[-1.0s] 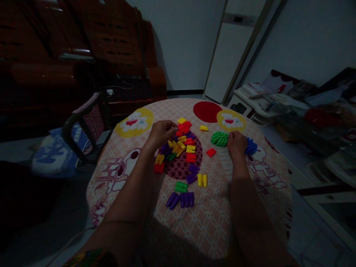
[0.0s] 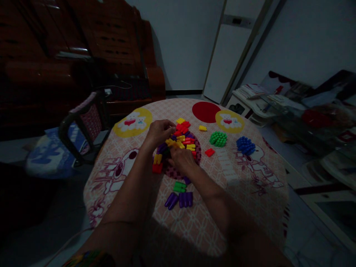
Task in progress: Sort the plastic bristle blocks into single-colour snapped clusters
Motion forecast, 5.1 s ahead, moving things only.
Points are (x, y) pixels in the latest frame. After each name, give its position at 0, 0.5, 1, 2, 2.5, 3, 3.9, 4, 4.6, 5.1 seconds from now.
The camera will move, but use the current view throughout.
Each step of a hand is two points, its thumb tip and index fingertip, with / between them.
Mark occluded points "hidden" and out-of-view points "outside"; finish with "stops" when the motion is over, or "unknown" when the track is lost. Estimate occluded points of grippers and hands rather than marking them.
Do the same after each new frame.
green three-prong block: (180, 187) (180, 187) (180, 187) (180, 187) (180, 187) (180, 187) (179, 186) (179, 185) (174, 171) (217, 136)
small green block: hidden hidden (171, 151) (225, 132) (226, 141) hidden hidden hidden hidden hidden
left hand: (175, 129)/(176, 129) (171, 128)/(172, 127) (164, 135)/(165, 136) (170, 134)/(171, 134) (170, 134)/(171, 134) (170, 134)/(171, 134) (163, 132)/(165, 132) stops
right hand: (168, 158)/(171, 152) (168, 159)/(167, 146) (167, 155)/(173, 147) (227, 128)/(226, 131) (230, 138)/(228, 141) unknown

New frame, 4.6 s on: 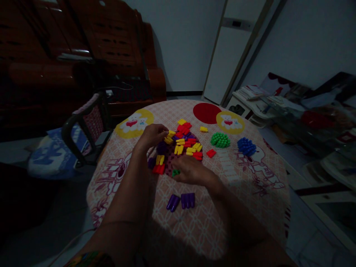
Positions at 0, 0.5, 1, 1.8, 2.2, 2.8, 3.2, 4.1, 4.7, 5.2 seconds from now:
green three-prong block: (176, 172) (219, 137) (223, 144) hidden hidden hidden hidden hidden hidden hidden
yellow two-prong block: (160, 159) (160, 159) (160, 159) (160, 159) (160, 159) (163, 178) hidden hidden hidden hidden
left hand: (167, 133)/(168, 133) (168, 134)/(169, 134) (168, 134)/(169, 134) (167, 131)/(168, 130) (169, 137)/(168, 130) (179, 133)/(178, 130) (201, 124)/(192, 120) (193, 144)/(194, 140) (186, 156)/(192, 140) (178, 152)/(186, 147)
right hand: (177, 176)/(176, 173) (218, 142)/(222, 143) (229, 147)/(226, 146) (214, 141)/(212, 143) (208, 151)/(208, 151) (201, 144)/(201, 148) (209, 139)/(208, 141) (207, 146)/(205, 149) (212, 160)/(208, 159) (197, 161)/(197, 155)

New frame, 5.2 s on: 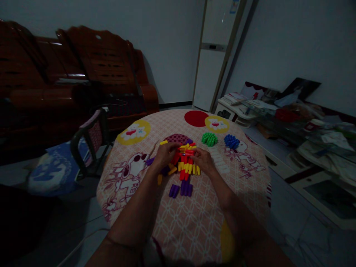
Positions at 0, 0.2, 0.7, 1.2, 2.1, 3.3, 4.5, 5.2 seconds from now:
red block: hidden (195, 156) (197, 156) (197, 154) (244, 152) stops
left hand: (174, 151)/(181, 147) (172, 149)/(175, 146) (181, 152)/(185, 151) (187, 155)/(189, 150) (188, 153)/(189, 148) (195, 154)/(197, 150) (171, 143)/(172, 140) (163, 144)/(164, 139)
right hand: (191, 156)/(190, 152) (201, 153)/(200, 154) (197, 159)/(194, 156) (198, 157)/(195, 154) (245, 154)/(242, 152) (194, 161)/(197, 163) (242, 154)/(244, 156) (227, 149)/(226, 153)

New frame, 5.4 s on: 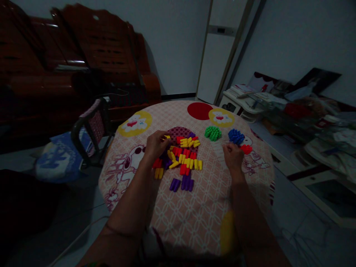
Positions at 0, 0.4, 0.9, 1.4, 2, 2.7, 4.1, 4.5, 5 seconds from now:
red three-prong block: (157, 162) (157, 162) (163, 160) (176, 150) (202, 158) (241, 148) hidden hidden hidden
bunch of red blocks: hidden hidden hidden hidden hidden hidden (178, 167) (181, 162) (186, 158)
left hand: (170, 140)/(171, 135) (160, 144)/(158, 148) (163, 165)/(163, 156) (178, 152)/(176, 152) (201, 155)/(200, 153) (191, 146)/(192, 143) (181, 157)/(184, 155) (179, 149)/(180, 147) (182, 148)/(182, 143)
right hand: (224, 146)/(223, 150) (222, 147)/(221, 151) (222, 147)/(221, 151) (214, 146)/(214, 151) (201, 155)/(198, 152) (242, 149)/(241, 149) (180, 169)/(180, 165) (177, 168)/(178, 157) (186, 160)/(188, 151)

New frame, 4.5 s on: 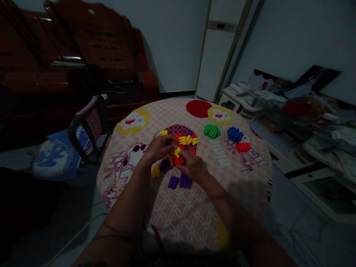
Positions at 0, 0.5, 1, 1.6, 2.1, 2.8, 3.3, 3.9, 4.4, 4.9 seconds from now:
bunch of red blocks: (179, 159) (184, 156) (191, 151) (195, 153) (196, 154) (194, 147) (255, 141) (248, 149) hidden hidden
left hand: (177, 147)/(178, 144) (180, 145)/(180, 140) (189, 153)/(192, 147) (193, 151)/(198, 147) (195, 153)/(200, 146) (194, 146)/(192, 145) (191, 147)/(194, 144) (193, 149)/(195, 148) (169, 135)/(171, 134) (178, 149)/(178, 144)
right hand: (176, 165)/(176, 155) (184, 157)/(186, 148) (193, 149)/(193, 148) (197, 146)/(196, 150) (196, 147)/(196, 150) (195, 151)/(195, 145) (250, 141)/(253, 141) (247, 151)/(249, 151) (253, 149)/(253, 144) (220, 145)/(216, 144)

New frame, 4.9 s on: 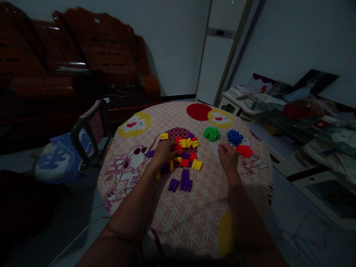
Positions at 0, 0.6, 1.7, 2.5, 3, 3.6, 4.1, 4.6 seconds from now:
red block: (178, 148) (199, 156) (234, 155) (239, 153) (240, 152) hidden hidden hidden
red block: hidden (179, 140) (179, 140) (179, 140) (179, 140) (179, 140) (182, 144) (201, 151)
left hand: (178, 152)/(179, 147) (199, 157)/(199, 153) (198, 155)/(200, 151) (198, 154)/(200, 152) (192, 149)/(194, 149) (192, 146)/(192, 147) (182, 146)/(183, 142) (200, 150)/(201, 146)
right hand: (220, 148)/(216, 147) (200, 155)/(200, 154) (238, 157)/(236, 157) (243, 154)/(238, 153) (246, 151)/(242, 148) (219, 151)/(215, 149) (218, 151)/(214, 149) (206, 154)/(205, 155)

